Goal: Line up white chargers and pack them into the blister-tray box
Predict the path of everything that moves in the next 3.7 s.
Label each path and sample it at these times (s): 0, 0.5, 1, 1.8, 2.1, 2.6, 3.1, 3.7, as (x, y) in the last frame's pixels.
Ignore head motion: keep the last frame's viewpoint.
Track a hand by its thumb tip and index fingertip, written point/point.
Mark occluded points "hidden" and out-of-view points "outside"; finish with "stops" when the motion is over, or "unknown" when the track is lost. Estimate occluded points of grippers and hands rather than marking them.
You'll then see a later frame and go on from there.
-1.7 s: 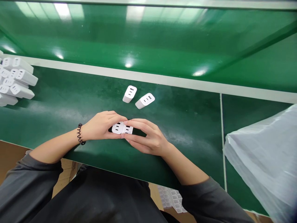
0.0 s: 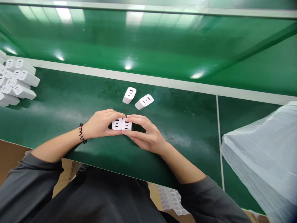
white USB charger: (129, 95) (129, 95) (129, 95) (129, 95) (129, 95) (129, 95) (129, 95) (92, 84)
white USB charger: (144, 102) (144, 102) (144, 102) (144, 102) (144, 102) (143, 101) (126, 94) (92, 91)
left hand: (125, 131)/(125, 119) (126, 133)/(125, 119) (126, 133)/(124, 119) (124, 129)/(127, 115) (123, 130)/(126, 116) (122, 137)/(124, 120) (115, 110)/(110, 89) (94, 95)/(87, 80)
right hand: (128, 133)/(123, 133) (129, 132)/(125, 121) (128, 132)/(126, 119) (127, 129)/(129, 113) (127, 131)/(128, 115) (140, 110)/(152, 92) (126, 103)/(125, 87) (111, 98)/(107, 90)

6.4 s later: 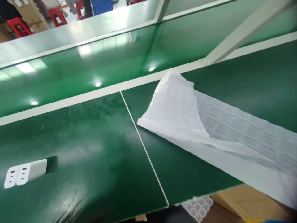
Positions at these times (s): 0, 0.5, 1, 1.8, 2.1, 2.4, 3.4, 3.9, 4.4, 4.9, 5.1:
white USB charger: hidden hidden hidden (41, 172) (40, 180) (28, 185) (34, 155) (1, 198) (56, 145) (46, 153) (49, 156)
white USB charger: hidden hidden outside (28, 175) (27, 184) (13, 182) (25, 165) outside (16, 182) outside (7, 175)
white USB charger: hidden hidden outside (4, 184) (4, 196) (9, 186) (4, 189) outside outside outside outside

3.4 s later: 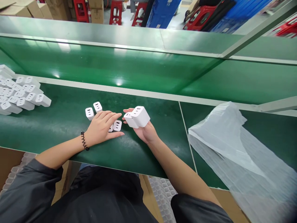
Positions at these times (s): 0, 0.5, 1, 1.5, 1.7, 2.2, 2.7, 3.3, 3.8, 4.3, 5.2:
white USB charger: (141, 116) (135, 130) (142, 116) (134, 118) (135, 121) (133, 123) (130, 123) (130, 124) (130, 125) (132, 126) (138, 133)
white USB charger: (130, 120) (120, 127) (125, 127) (119, 119) (121, 120) (124, 126) (122, 126) (122, 127) (123, 126) (125, 128) (129, 127)
white USB charger: (117, 126) (112, 129) (112, 129) (112, 129) (112, 129) (112, 129) (112, 129) (112, 129) (112, 129) (119, 127) (123, 122)
white USB charger: (110, 128) (108, 126) (105, 124) (103, 122) (104, 123) (105, 125) (106, 127) (105, 129) (102, 140) (103, 131) (112, 126)
white USB charger: hidden hidden hidden hidden hidden hidden hidden (99, 125) (103, 133) (109, 127) hidden
left hand: (124, 134)/(121, 115) (126, 135)/(125, 124) (120, 131)/(124, 124) (117, 125)/(118, 116) (117, 125)/(119, 117) (120, 123)/(128, 122) (108, 132)/(113, 116) (107, 137)/(108, 116) (102, 143)/(112, 129) (97, 132)/(116, 121) (118, 134)/(120, 119)
right hand: (137, 116)/(129, 110) (133, 129)/(122, 121) (141, 121)/(136, 105) (130, 125)/(129, 111) (132, 129)/(127, 117) (135, 131)/(130, 119) (130, 130)/(126, 113) (125, 134)/(120, 119) (124, 136)/(120, 119) (124, 136)/(119, 120) (140, 138)/(128, 119)

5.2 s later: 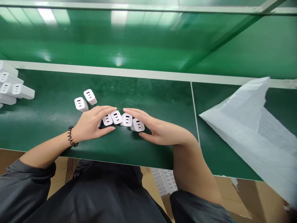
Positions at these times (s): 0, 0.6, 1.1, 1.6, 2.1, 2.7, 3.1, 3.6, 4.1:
white USB charger: (138, 125) (134, 124) (137, 101) stops
white USB charger: (127, 120) (125, 123) (125, 123) (125, 125) (127, 126) stops
white USB charger: (116, 117) (115, 120) (117, 120) (118, 121) (119, 123) stops
left hand: (114, 127)/(116, 110) (114, 127)/(118, 115) (114, 130)/(118, 109) (99, 129)/(113, 105) (103, 131)/(115, 107) (111, 134)/(118, 109) (113, 131)/(119, 111) stops
right hand: (139, 131)/(125, 110) (134, 130)/(123, 109) (134, 107)/(138, 85) (119, 135)/(113, 113) (116, 130)/(111, 111) (121, 134)/(117, 108) (120, 131)/(118, 109) (121, 129)/(118, 110) (121, 130)/(117, 111)

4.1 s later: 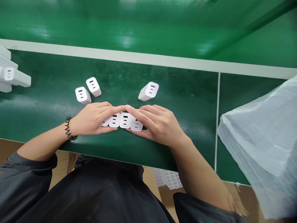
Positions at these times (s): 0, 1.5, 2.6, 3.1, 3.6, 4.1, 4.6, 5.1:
white USB charger: (136, 123) (137, 119) (136, 120) (136, 121) (137, 122) (144, 121) stops
white USB charger: (125, 120) (125, 119) (125, 119) (125, 119) (125, 120) (136, 114) stops
left hand: (118, 128)/(125, 108) (117, 127)/(125, 108) (118, 128)/(123, 110) (116, 130)/(122, 109) (116, 126)/(122, 111) (118, 128)/(122, 113) (121, 130)/(123, 115) (120, 131)/(125, 115)
right hand: (127, 127)/(125, 106) (129, 125)/(127, 99) (127, 127)/(126, 104) (125, 127)/(127, 111) (126, 124)/(127, 115) (135, 117)/(137, 105) (133, 118)/(137, 101) (133, 121)/(135, 107)

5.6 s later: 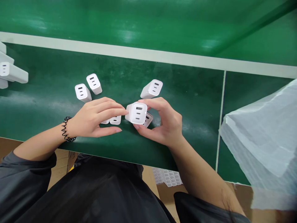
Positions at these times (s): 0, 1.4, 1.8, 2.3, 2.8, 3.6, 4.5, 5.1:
white USB charger: (148, 120) (142, 121) (140, 118) (131, 119) (131, 119) (135, 115) (137, 112) (137, 112)
white USB charger: (137, 113) (127, 117) (127, 117) (120, 117) stops
white USB charger: (115, 119) (115, 117) (115, 117) (108, 118) stops
left hand: (121, 130)/(129, 115) (123, 130)/(126, 107) (114, 150)/(131, 103) (119, 139)/(129, 107) (119, 136)/(126, 110) (119, 128)/(124, 111) stops
right hand: (135, 119)/(138, 105) (129, 130)/(130, 108) (136, 125)/(135, 110) (128, 127)/(125, 108) (128, 127)/(127, 109) (134, 119)/(133, 109) (137, 116)/(135, 106) (135, 117)/(135, 106)

